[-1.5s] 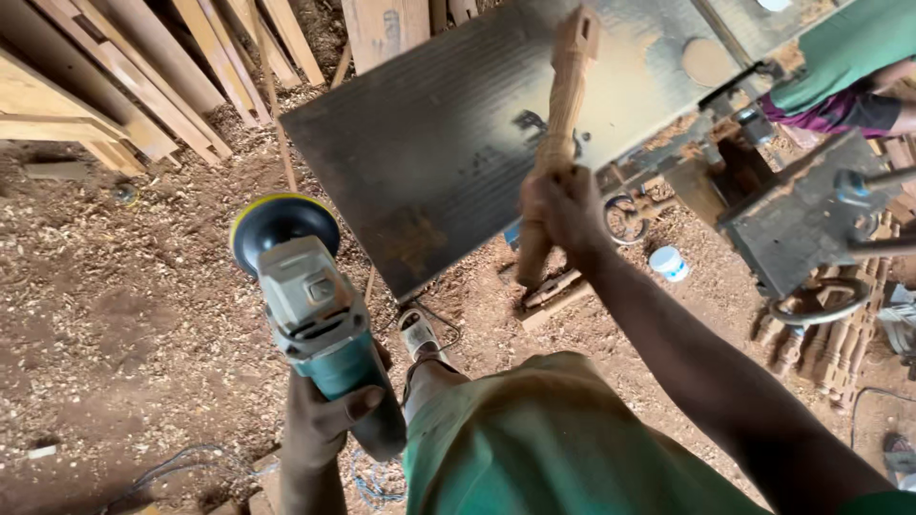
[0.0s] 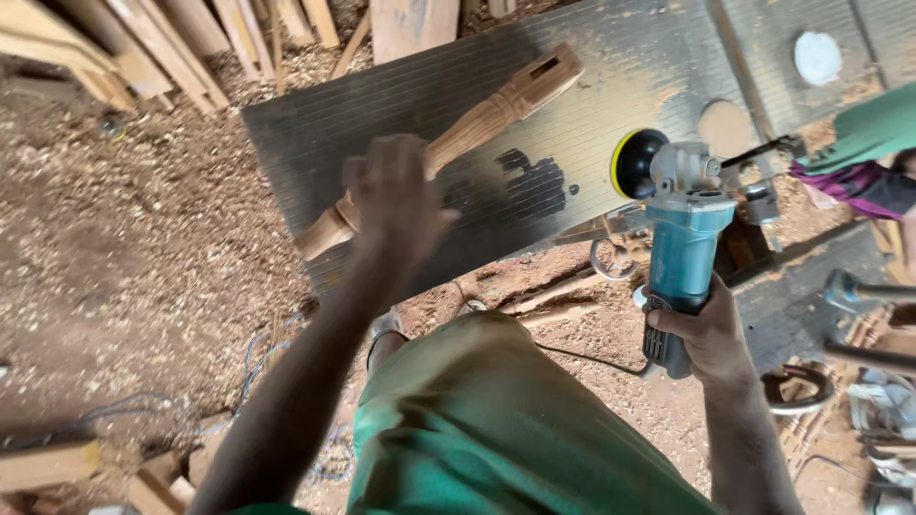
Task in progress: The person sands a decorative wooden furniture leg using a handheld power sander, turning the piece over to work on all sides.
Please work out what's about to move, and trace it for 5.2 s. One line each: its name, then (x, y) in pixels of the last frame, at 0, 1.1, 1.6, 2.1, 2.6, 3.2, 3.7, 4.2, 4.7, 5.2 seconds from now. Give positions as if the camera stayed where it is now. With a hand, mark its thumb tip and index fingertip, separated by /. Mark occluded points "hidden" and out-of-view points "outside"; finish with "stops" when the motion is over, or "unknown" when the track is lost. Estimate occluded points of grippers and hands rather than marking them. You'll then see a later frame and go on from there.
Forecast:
turned wooden furniture leg: (441, 152) (430, 202) (428, 205) (426, 206) (429, 204) (432, 208) (435, 206) (432, 206) (436, 206) (442, 206)
teal power sander with yellow disc: (683, 236) (636, 189) (620, 193) (630, 185) (616, 187) (636, 172) (631, 176) (613, 186) (640, 160) (681, 160)
left hand: (458, 228)/(425, 190) (348, 269)/(330, 243) (347, 273)/(329, 246) (347, 275)/(329, 248) stops
right hand: (650, 318)/(660, 272) (613, 260)/(630, 224) (610, 265)/(625, 223) (609, 261)/(623, 222) (609, 259)/(621, 221) (617, 247)/(627, 211) (618, 245)/(630, 209) (617, 250)/(626, 212) (624, 232)/(636, 197) (665, 219)/(671, 198)

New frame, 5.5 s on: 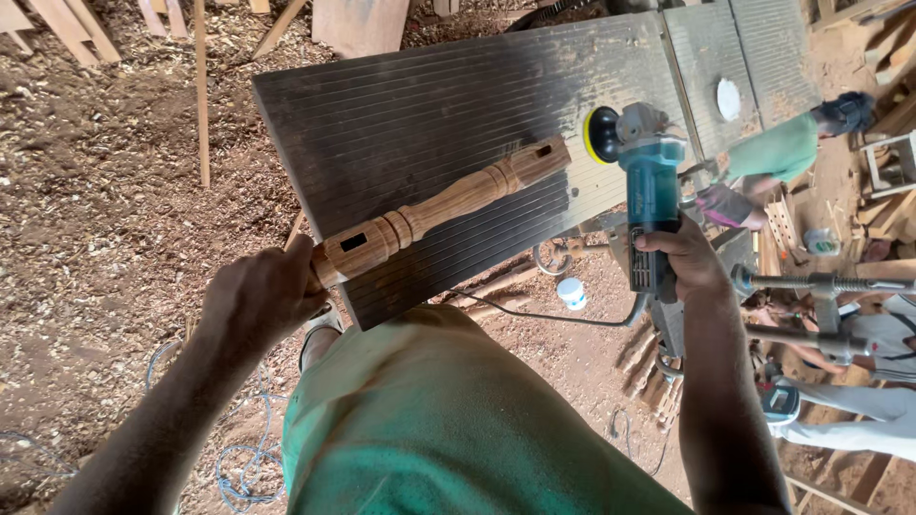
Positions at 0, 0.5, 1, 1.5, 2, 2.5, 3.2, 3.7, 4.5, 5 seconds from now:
teal power sander with yellow disc: (651, 186) (608, 199) (620, 199) (614, 200) (609, 199) (594, 208) (612, 188) (630, 196) (627, 234) (609, 235)
left hand: (322, 293)/(305, 267) (319, 296)/(310, 267) (315, 293)/(307, 265) (320, 296)/(310, 263) (319, 292)/(308, 264) (311, 293)/(306, 264) (312, 292)/(303, 263) (306, 288)/(301, 261) (284, 272)/(285, 248) (300, 271)/(294, 263)
right hand: (639, 243)/(639, 217) (600, 264)/(603, 228) (603, 263)/(606, 236) (599, 263)/(603, 233) (600, 264)/(601, 235) (591, 272)/(594, 235) (593, 253)/(596, 224) (610, 256)/(613, 230) (611, 296)/(615, 253) (597, 300)/(601, 257)

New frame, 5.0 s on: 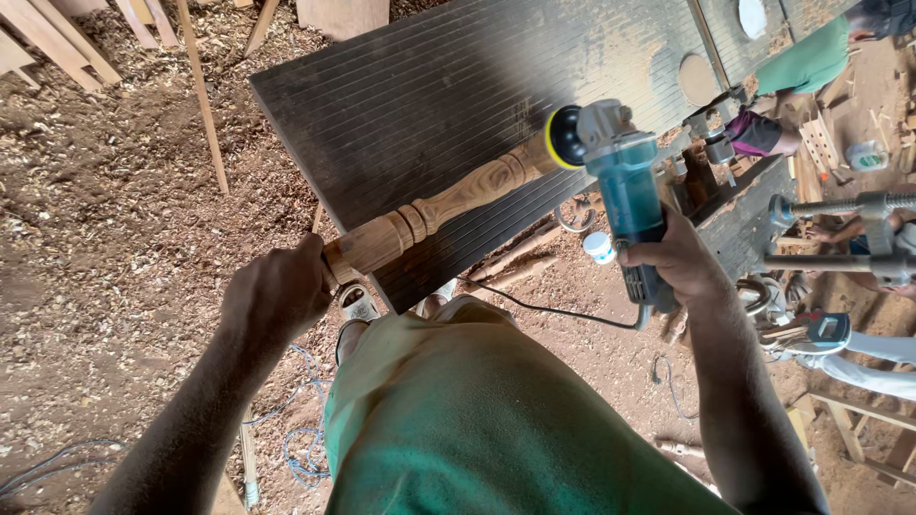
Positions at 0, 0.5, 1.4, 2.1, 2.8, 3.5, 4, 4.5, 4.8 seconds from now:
teal power sander with yellow disc: (627, 189) (617, 190) (606, 185) (633, 172) (637, 170) (619, 187) (610, 191) (627, 177) (672, 173)
left hand: (318, 276)/(311, 269) (315, 274)/(311, 266) (313, 279)/(309, 269) (314, 282)/(310, 272) (314, 276)/(312, 270) (316, 277)/(312, 270) (313, 275)/(312, 270) (317, 278)/(311, 270) (316, 295)/(312, 269)
right hand: (621, 259)/(621, 213) (617, 257)/(621, 209) (613, 250)/(616, 201) (622, 238)/(626, 197) (622, 240)/(627, 200) (621, 253)/(624, 210) (615, 258)/(614, 211) (622, 244)/(625, 203) (659, 233)/(657, 204)

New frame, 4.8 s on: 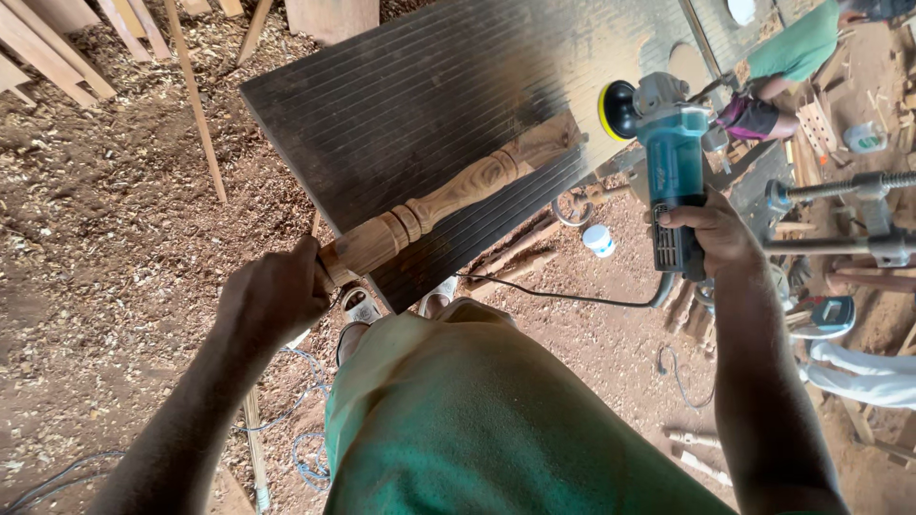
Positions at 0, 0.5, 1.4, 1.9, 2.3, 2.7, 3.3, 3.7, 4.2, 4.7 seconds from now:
turned wooden furniture leg: (431, 207) (436, 210) (436, 207) (435, 207) (440, 205) (439, 206) (445, 219) stops
teal power sander with yellow disc: (673, 160) (633, 176) (639, 159) (623, 179) (673, 172) (681, 186) (646, 196) (624, 214) (653, 195) (648, 189)
left hand: (317, 295)/(312, 268) (321, 291)/(320, 271) (325, 289)/(325, 266) (323, 289)/(323, 263) (320, 280)/(314, 267) (325, 255)/(308, 256) (322, 290)/(321, 279) stops
right hand: (661, 222)/(659, 193) (624, 246)/(627, 194) (619, 231)/(625, 190) (612, 246)/(615, 201) (657, 231)/(657, 204) (668, 257)/(661, 219) (640, 263)/(639, 220) (626, 279)/(623, 240) (636, 264)/(635, 230) (630, 256)/(631, 223)

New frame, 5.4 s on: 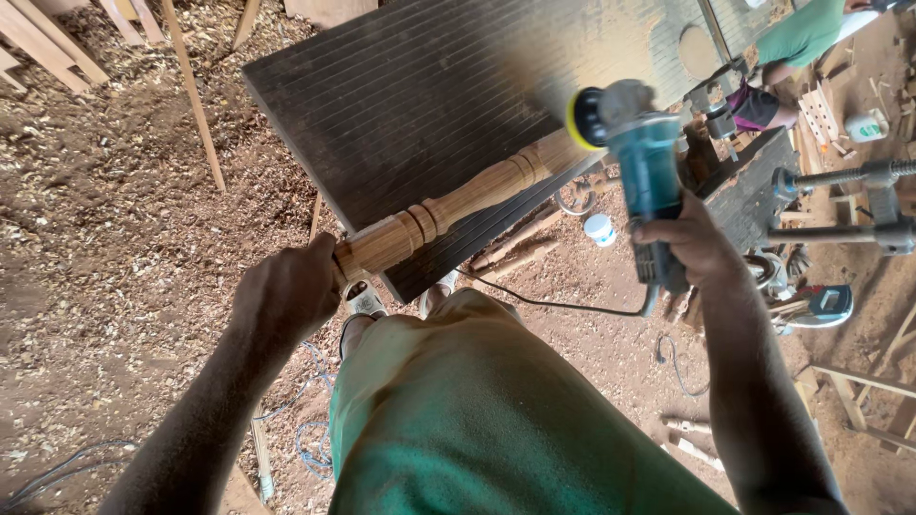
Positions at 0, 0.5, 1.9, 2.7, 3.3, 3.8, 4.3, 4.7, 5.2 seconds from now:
teal power sander with yellow disc: (647, 170) (649, 169) (646, 199) (624, 185) (612, 198) (709, 197) (653, 189) (652, 194) (629, 207)
left hand: (328, 271)/(324, 264) (323, 279)/(324, 260) (321, 287)/(315, 272) (308, 282)/(300, 281) (321, 276)/(311, 272) (328, 306)/(321, 273) (330, 311)/(327, 278) stops
right hand: (633, 237)/(634, 194) (633, 238)/(634, 195) (636, 263)/(637, 222) (617, 256)/(618, 215) (618, 264)/(619, 220) (687, 262)/(685, 232) (641, 258)/(644, 219) (636, 260)/(640, 213) (624, 279)/(624, 241)

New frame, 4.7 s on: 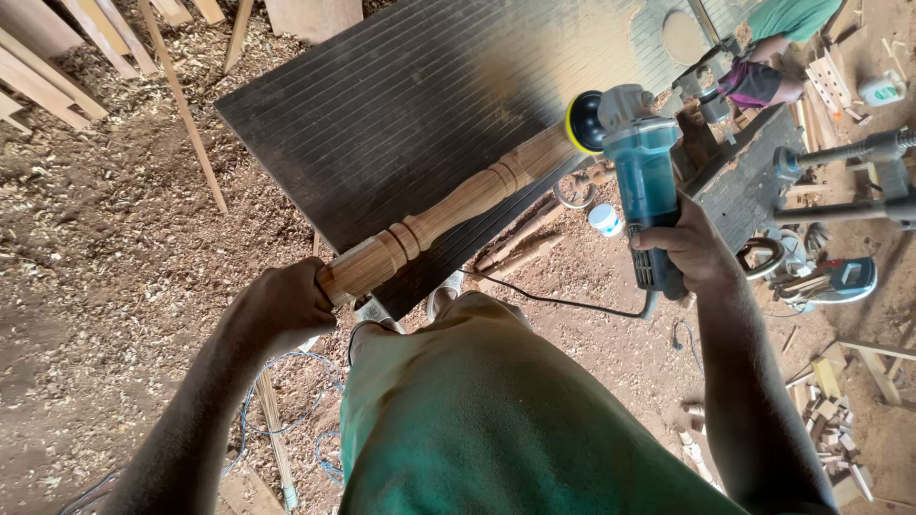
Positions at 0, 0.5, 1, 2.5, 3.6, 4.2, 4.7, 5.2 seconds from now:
turned wooden furniture leg: (432, 223) (430, 220) (429, 220) (432, 218) (427, 206) (431, 209) stops
teal power sander with yellow disc: (644, 175) (622, 190) (612, 195) (608, 189) (664, 171) (645, 161) (625, 173) (642, 162)
left hand: (328, 327)/(326, 295) (329, 324)/(329, 291) (329, 324)/(328, 287) (330, 321)/(332, 288) (331, 299)/(310, 271) (316, 296)/(313, 277) stops
right hand: (634, 244)/(634, 196) (623, 265)/(621, 225) (614, 267)/(615, 223) (612, 260)/(606, 216) (655, 242)/(650, 204) (639, 233)/(637, 187) (622, 248)/(618, 206) (627, 235)/(624, 182)

